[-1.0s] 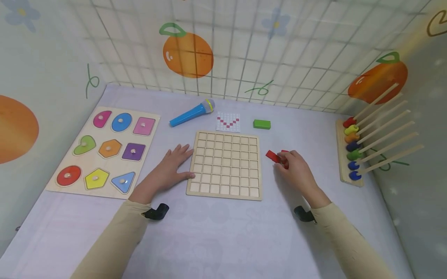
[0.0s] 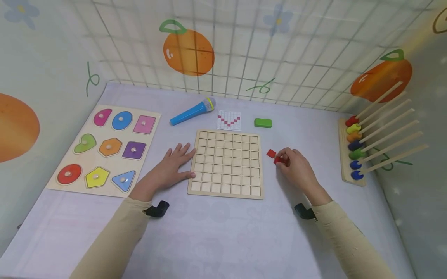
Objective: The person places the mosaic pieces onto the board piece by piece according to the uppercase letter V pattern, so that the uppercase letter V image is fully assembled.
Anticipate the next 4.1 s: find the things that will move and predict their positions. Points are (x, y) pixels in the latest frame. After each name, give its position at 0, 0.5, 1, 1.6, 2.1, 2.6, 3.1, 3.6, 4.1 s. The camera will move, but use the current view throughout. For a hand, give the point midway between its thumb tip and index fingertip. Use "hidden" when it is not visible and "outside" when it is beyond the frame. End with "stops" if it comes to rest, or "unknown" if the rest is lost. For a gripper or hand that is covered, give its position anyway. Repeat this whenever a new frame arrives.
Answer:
red square mosaic tile: (277, 160) (277, 161) (266, 163) (244, 170) (230, 176) (227, 178) stops
right hand: (276, 161) (276, 161) (265, 162) (242, 170) (229, 175) (226, 180) (225, 181) (224, 178) (239, 170)

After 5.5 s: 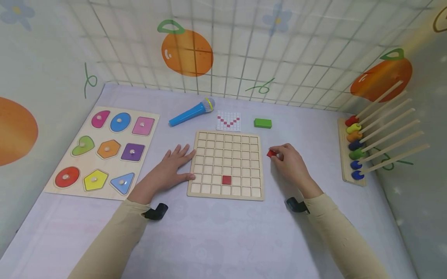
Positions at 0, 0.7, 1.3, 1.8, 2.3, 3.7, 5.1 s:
red square mosaic tile: (271, 153) (270, 154) (270, 154) (264, 159) (252, 164) (219, 169) (217, 170)
right hand: (271, 154) (269, 155) (270, 153) (263, 158) (252, 163) (218, 170) (216, 170)

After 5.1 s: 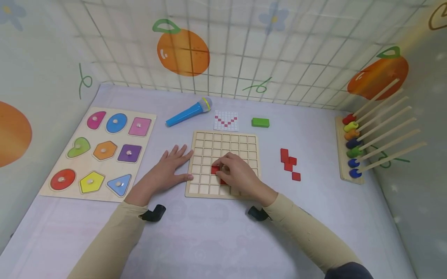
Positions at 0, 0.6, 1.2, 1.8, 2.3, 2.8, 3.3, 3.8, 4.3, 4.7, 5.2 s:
red square mosaic tile: (296, 176) (296, 176) (296, 176) (296, 176) (296, 176) (296, 176) (296, 175) (294, 173) (290, 170) (282, 168) (268, 168)
right hand: (214, 170) (222, 169) (240, 169) (270, 167) (290, 172) (293, 177) (293, 176) (293, 173) (290, 170) (282, 169) (267, 168)

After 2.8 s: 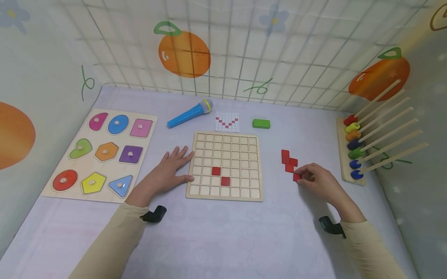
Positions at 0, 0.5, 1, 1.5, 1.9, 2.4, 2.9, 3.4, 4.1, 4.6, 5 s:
red square mosaic tile: (297, 177) (297, 176) (295, 174) (291, 171) (283, 170) (269, 169) (255, 167) (238, 165) (218, 162) (211, 161) (208, 161)
right hand: (294, 178) (294, 177) (294, 174) (291, 171) (283, 170) (268, 169) (254, 168) (237, 166) (216, 162) (209, 161) (207, 162)

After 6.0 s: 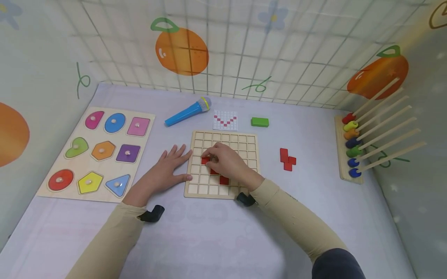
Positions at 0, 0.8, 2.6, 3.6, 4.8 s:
red square mosaic tile: (288, 167) (288, 167) (287, 167) (273, 166) (266, 164)
right hand: (203, 161) (213, 164) (277, 165) (271, 167) (265, 164)

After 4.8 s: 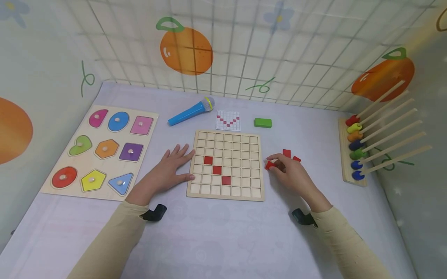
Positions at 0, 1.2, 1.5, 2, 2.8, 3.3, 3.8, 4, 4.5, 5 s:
red square mosaic tile: (269, 165) (251, 160) (244, 158) (232, 156) (212, 152) (204, 151) (201, 150) stops
right hand: (267, 165) (251, 159) (243, 158) (231, 156) (211, 151) (204, 150) (201, 150) stops

